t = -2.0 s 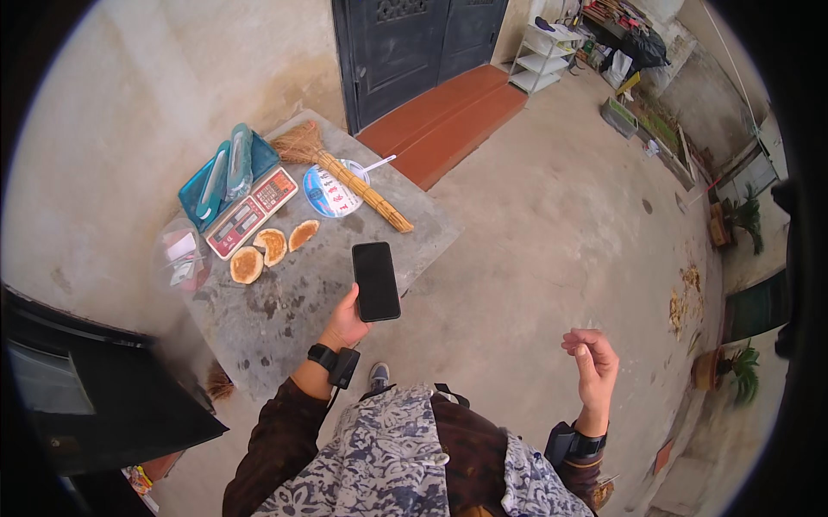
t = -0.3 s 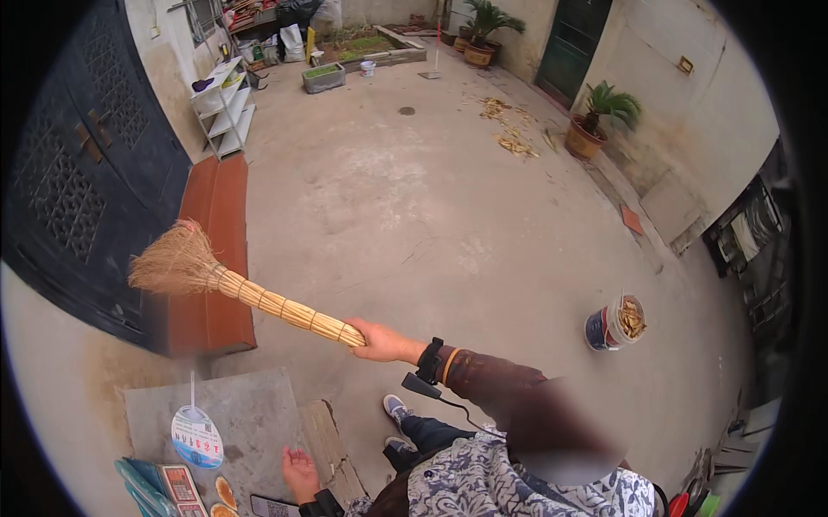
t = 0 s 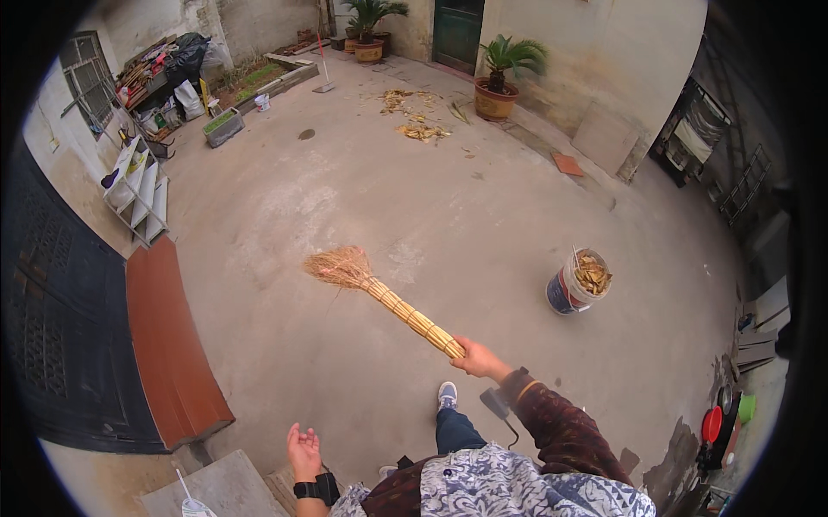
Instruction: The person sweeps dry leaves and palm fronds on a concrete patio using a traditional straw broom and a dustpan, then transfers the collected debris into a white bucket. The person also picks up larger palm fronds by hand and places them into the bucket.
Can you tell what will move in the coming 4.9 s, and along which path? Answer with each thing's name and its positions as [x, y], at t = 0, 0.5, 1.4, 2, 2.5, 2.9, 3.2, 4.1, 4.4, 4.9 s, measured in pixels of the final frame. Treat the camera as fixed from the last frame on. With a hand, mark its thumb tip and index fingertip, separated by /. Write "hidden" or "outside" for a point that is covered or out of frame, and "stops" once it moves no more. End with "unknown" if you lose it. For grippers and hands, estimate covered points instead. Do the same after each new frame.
straw hand broom: [388, 299] [499, 206] [444, 105] [466, 81] [473, 86] [457, 93] [459, 89] [466, 91] stops
green palm frond: [458, 112] [458, 112] [458, 112] [458, 112] [458, 112] [450, 108] [435, 117] stops
left hand: [292, 430]/[296, 425] [293, 341]/[297, 340] [353, 145]/[352, 149] [355, 65]/[354, 69] [413, 91]/[413, 94] [421, 99]/[421, 102] [420, 95]/[421, 98] [451, 117]/[452, 120] [455, 120]/[457, 123] [451, 115]/[452, 118]
right hand: [452, 362]/[452, 340] [515, 263]/[516, 261] [468, 128]/[470, 129] [473, 91]/[475, 94] [474, 92]/[475, 94] [459, 98]/[460, 100] [465, 91]/[467, 94] [468, 93]/[467, 91] [452, 128]/[453, 128] [447, 115]/[446, 115]

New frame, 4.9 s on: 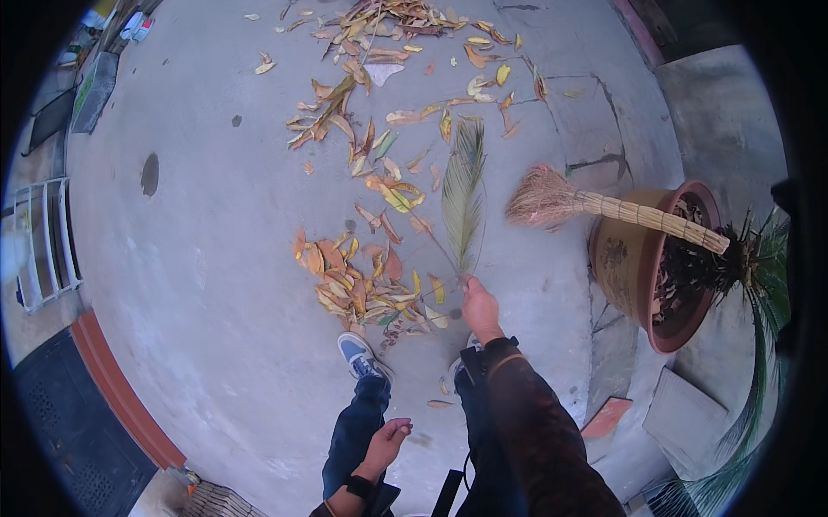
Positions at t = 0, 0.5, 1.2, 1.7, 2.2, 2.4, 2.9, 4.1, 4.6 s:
thin dry twig: [433, 239] [378, 364] [374, 482] outside outside outside outside outside outside
left hand: [406, 428]/[410, 422] [417, 395]/[449, 367] outside outside outside outside outside outside outside
right hand: [466, 291]/[470, 275] [517, 388]/[496, 375] outside outside outside outside outside outside outside

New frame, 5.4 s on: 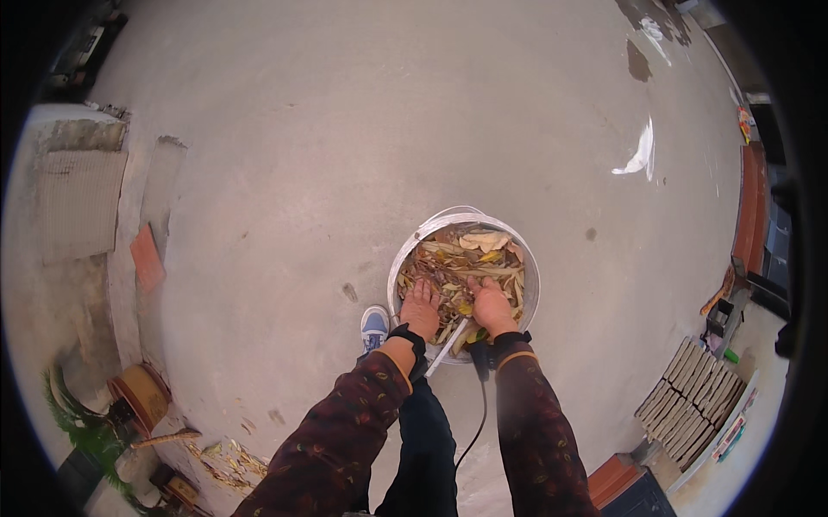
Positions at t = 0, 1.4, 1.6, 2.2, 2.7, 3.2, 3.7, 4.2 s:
green palm frond: [215, 448] [215, 448] [215, 448] [215, 448] [215, 448] [214, 449] [197, 472] outside
left hand: [438, 317]/[436, 293] outside/[294, 512] outside [267, 509]/[270, 505] [244, 484]/[243, 479] [246, 486]/[245, 482] [239, 487]/[239, 484] [199, 503]/[190, 503]
right hand: [479, 297]/[473, 280] [207, 462]/[194, 448] [189, 475]/[184, 468] [195, 473]/[195, 469] [222, 444]/[221, 440] [227, 428]/[224, 425] [205, 454]/[204, 453] [169, 504]/[168, 503]

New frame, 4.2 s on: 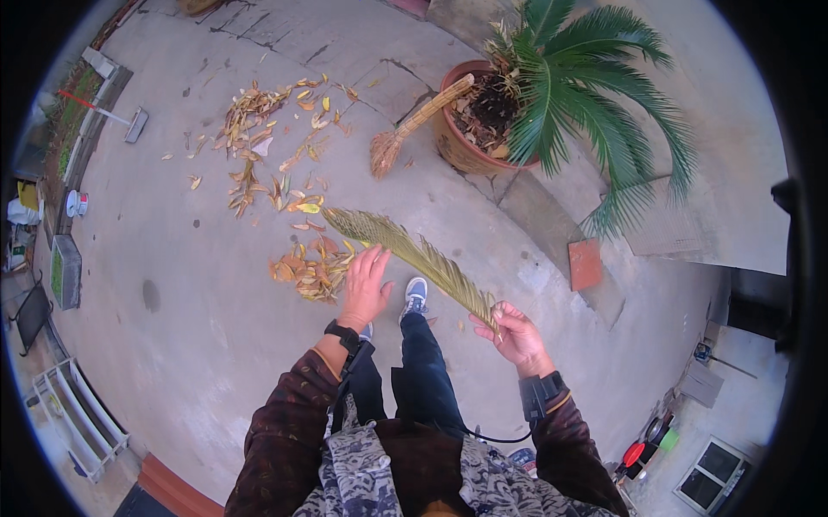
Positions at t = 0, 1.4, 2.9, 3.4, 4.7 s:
green palm frond: [414, 256] [581, 490] [546, 483] [540, 481] [536, 471]
left hand: [391, 286]/[388, 255] [586, 465]/[586, 466] [534, 478]/[537, 478] [527, 471]/[529, 468] [526, 468]/[526, 465]
right hand: [497, 314]/[498, 311] [541, 489]/[540, 490] [527, 492]/[528, 491] [526, 493]/[528, 493] [533, 504]/[535, 504]

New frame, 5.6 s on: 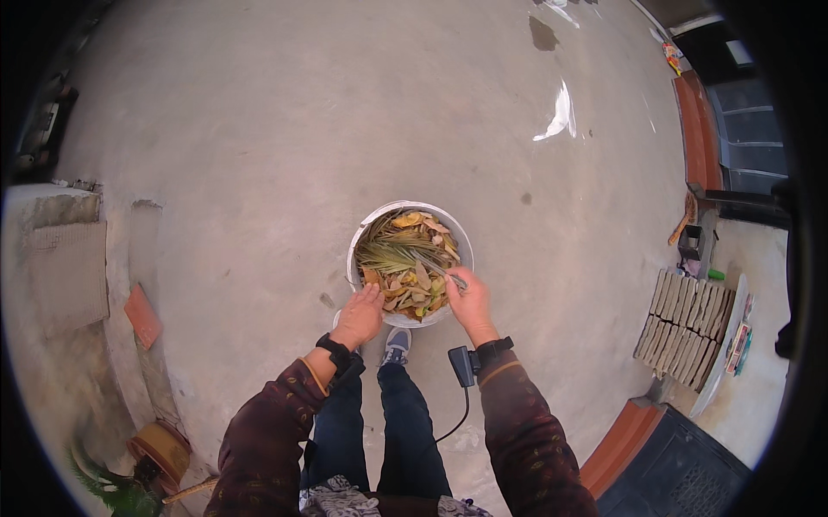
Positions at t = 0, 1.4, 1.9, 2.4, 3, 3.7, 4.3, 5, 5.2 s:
long silver metal blade: [446, 275] [585, 402] [591, 375] [609, 352] [541, 298] [430, 269] hidden hidden hidden
left hand: [380, 315]/[379, 294] [198, 382]/[181, 348] [283, 240]/[275, 207] [320, 279]/[309, 248] [250, 468]/[237, 436] [307, 489]/[302, 475] outside outside outside
right hand: [449, 278]/[450, 273] [604, 423]/[602, 420] [614, 394]/[611, 391] [634, 370]/[630, 367] [574, 319]/[568, 310] [471, 333]/[473, 309] [298, 368]/[288, 358] [227, 512]/[218, 506] outside

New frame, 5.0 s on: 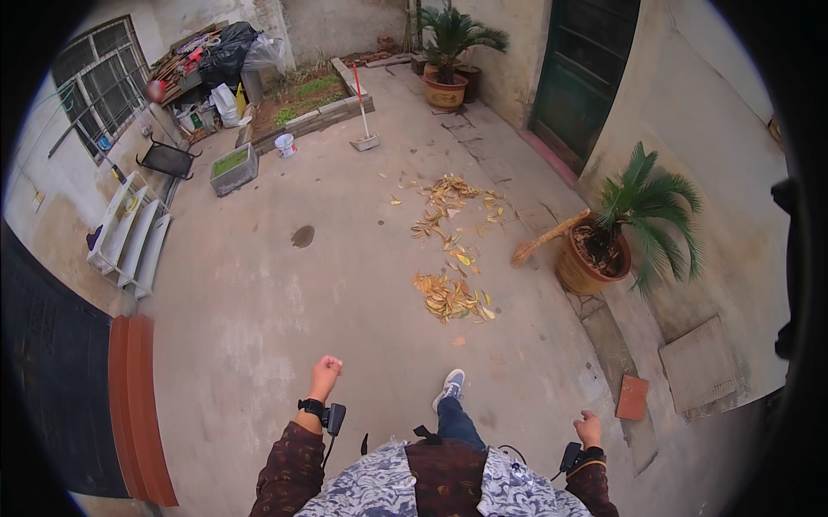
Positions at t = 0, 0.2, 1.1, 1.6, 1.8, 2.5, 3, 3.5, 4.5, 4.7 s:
white dustpan with long red handle: [365, 127] [365, 127] [365, 127] [365, 127] [365, 127] [366, 124] [398, 121] [439, 150] [470, 171] [469, 174]
small branch with dry leaves: [428, 224] [428, 224] [428, 224] [428, 224] [428, 224] [428, 224] [428, 224] [428, 224] [435, 220] [443, 212]
left hand: [340, 362]/[339, 365] [290, 350]/[286, 355] [295, 157]/[299, 160] [340, 93]/[337, 99] [348, 81]/[339, 86] [368, 84]/[368, 86] [390, 72]/[390, 71] [430, 92]/[431, 89] [468, 96]/[475, 97] [472, 107]/[477, 109]
right hand: [576, 422]/[583, 412] [554, 324]/[559, 317] [471, 168]/[476, 167] [450, 114]/[454, 113] [447, 121]/[452, 121] [402, 139]/[408, 144] [419, 161]/[426, 164] [441, 176]/[445, 182] [422, 223]/[427, 228] [426, 219]/[433, 223]

